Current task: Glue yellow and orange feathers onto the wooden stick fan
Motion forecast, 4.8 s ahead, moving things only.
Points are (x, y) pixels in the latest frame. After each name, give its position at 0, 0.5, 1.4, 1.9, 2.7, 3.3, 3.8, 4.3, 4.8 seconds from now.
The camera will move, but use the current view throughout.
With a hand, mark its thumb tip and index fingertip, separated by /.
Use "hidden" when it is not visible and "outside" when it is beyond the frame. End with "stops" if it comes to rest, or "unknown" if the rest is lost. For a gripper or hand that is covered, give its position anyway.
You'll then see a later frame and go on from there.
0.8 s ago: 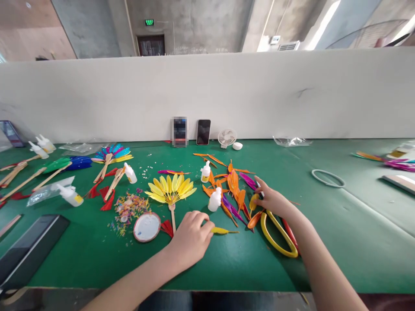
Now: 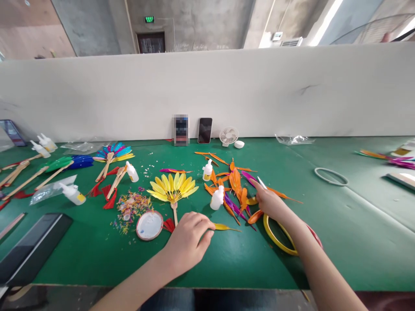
loose yellow feather: (252, 201) (254, 201) (246, 209) (193, 197) (176, 196) (186, 207) (195, 216) (192, 218) (196, 224)
single orange feather: (243, 199) (243, 199) (242, 228) (202, 221) (252, 196) (248, 211) stops
left hand: (209, 228)/(215, 232) (222, 254)/(223, 241) (214, 215)/(215, 221) (201, 202)/(197, 212) (184, 193)/(179, 201) (188, 215)/(188, 206) (197, 224)/(200, 219) (200, 241)/(199, 226) (193, 228)/(199, 222)
right hand: (261, 201)/(244, 180) (260, 200)/(245, 176) (249, 198)/(235, 176) (210, 199)/(205, 179) (250, 198)/(250, 184) (205, 217)/(208, 215) (209, 224)/(205, 218) (230, 202)/(235, 202) (216, 216)/(207, 214)

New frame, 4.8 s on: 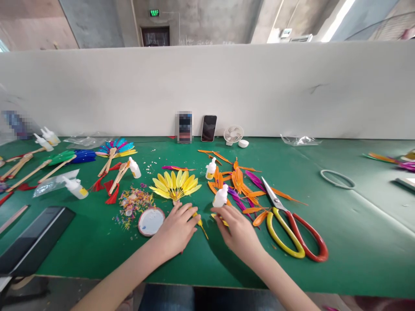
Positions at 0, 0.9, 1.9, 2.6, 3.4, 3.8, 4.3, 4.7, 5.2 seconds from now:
white glue bottle with yellow label: (211, 169) (211, 169) (240, 149) (212, 196) (211, 199) (212, 202) (212, 202) (219, 205) (229, 199)
loose yellow feather: (199, 222) (196, 218) (197, 215) (197, 215) (197, 215) (197, 216) (197, 217) (197, 218) (180, 198)
left hand: (195, 226)/(201, 220) (192, 224)/(197, 215) (184, 206)/(188, 202) (212, 207)/(210, 204) (219, 204)/(223, 192) (220, 209)/(222, 197) (216, 207)/(219, 196) (193, 217)/(197, 216) (177, 201)/(187, 200)
right hand: (219, 215)/(209, 212) (222, 228)/(207, 227) (235, 157)/(238, 153) (207, 203)/(207, 201) (205, 206)/(200, 198) (208, 207)/(204, 202) (206, 205)/(204, 205) (210, 204)/(210, 201) (235, 193)/(217, 187)

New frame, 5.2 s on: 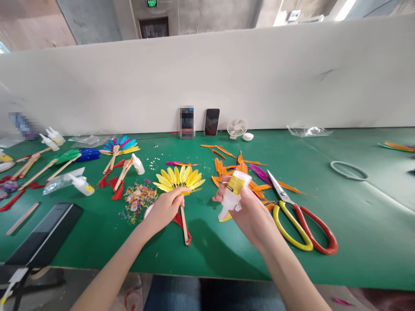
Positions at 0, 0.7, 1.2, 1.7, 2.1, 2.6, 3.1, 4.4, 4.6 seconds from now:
white glue bottle with yellow label: (233, 192) (199, 171) (200, 175) (200, 177) (204, 176) (202, 175) stops
loose yellow feather: (184, 193) (173, 195) (183, 202) stops
left hand: (180, 195)/(191, 194) (180, 193)/(182, 190) (185, 200)/(184, 198) (187, 202)/(183, 201) (185, 199)/(183, 199) stops
right hand: (240, 186)/(221, 180) (196, 170)/(193, 167) (197, 171)/(194, 173) (196, 171)/(196, 175) (199, 168)/(198, 168) (202, 168)/(198, 168) (200, 171)/(199, 171) (198, 173)/(200, 173) (198, 173)/(200, 174)

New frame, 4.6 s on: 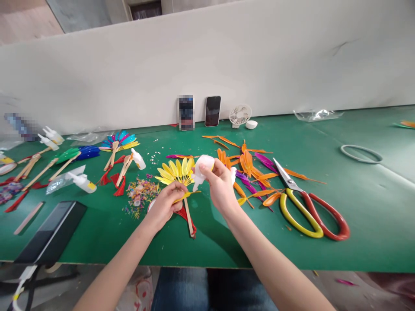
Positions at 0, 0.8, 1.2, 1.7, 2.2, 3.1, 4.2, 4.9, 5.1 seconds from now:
white glue bottle with yellow label: (202, 169) (207, 165) (205, 168) (200, 171) (191, 169) (186, 174) (187, 172) (192, 174) (192, 173)
loose yellow feather: (185, 196) (179, 186) (181, 197) (175, 199) (177, 198) hidden hidden (173, 198) (173, 198)
left hand: (186, 191)/(186, 191) (184, 189)/(185, 184) (177, 195)/(183, 191) (172, 194)/(173, 193) (196, 177)/(195, 161) (191, 173)/(190, 171) (188, 177)/(188, 170) (177, 199)/(174, 204) (178, 198)/(174, 203)
right hand: (199, 164)/(201, 166) (208, 157)/(204, 154) (208, 158)/(201, 153) (204, 160)/(196, 160) (187, 175)/(186, 167) (184, 177)/(183, 177) (184, 175)/(185, 175) (190, 169)/(191, 171) (189, 170)/(190, 171)

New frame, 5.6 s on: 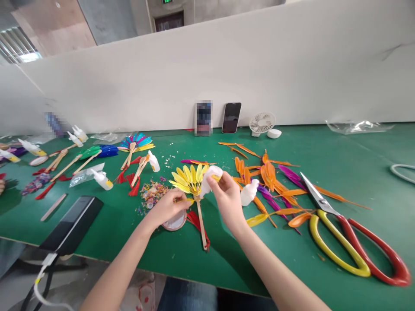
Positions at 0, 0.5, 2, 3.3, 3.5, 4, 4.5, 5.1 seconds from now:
white glue bottle with yellow label: (211, 179) (214, 177) (201, 165) (242, 149) (215, 159) (238, 148) (229, 160) (230, 159)
loose yellow feather: (188, 201) (186, 200) (179, 185) (168, 178) (184, 184) (158, 180) (159, 177) (182, 188)
left hand: (191, 202)/(184, 208) (189, 200)/(182, 206) (180, 186)/(173, 194) (171, 182)/(170, 184) (190, 183)/(192, 187) (161, 185)/(161, 183) (159, 179)/(162, 179) (182, 185)/(176, 187)
right hand: (208, 176)/(209, 178) (209, 174)/(210, 175) (197, 166)/(203, 163) (239, 151)/(238, 151) (215, 159)/(213, 165) (229, 153)/(237, 146) (223, 166)/(230, 158) (210, 187)/(198, 182)

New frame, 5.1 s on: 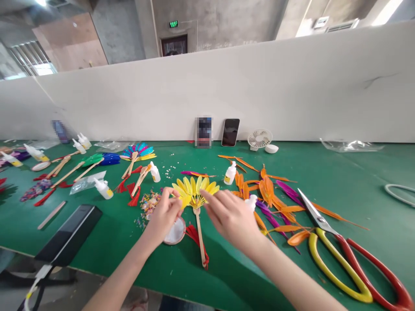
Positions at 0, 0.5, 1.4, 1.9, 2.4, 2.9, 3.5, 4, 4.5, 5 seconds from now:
yellow feather fan with wooden handle: (196, 195) (196, 195) (198, 184) (179, 163) (184, 163) (180, 159) (179, 157) (177, 156) (180, 161) (183, 165)
loose yellow feather: (184, 201) (195, 204) (216, 209) (219, 203) (219, 202) (221, 200) (221, 200) (221, 200) (221, 201) (227, 196)
left hand: (184, 198)/(178, 199) (194, 209)/(191, 219) (196, 200)/(193, 214) (188, 184)/(189, 195) (185, 181)/(190, 193) (181, 180)/(187, 187) (180, 177)/(186, 185) (180, 177)/(184, 185) (185, 183)/(183, 186) (188, 183)/(185, 183)
right hand: (212, 201)/(200, 195) (210, 204)/(206, 208) (215, 211)/(213, 215) (218, 205)/(226, 221) (218, 203)/(226, 220) (219, 203)/(227, 218) (219, 204)/(226, 219) (219, 203)/(225, 219) (220, 204)/(227, 220) (221, 200)/(226, 214)

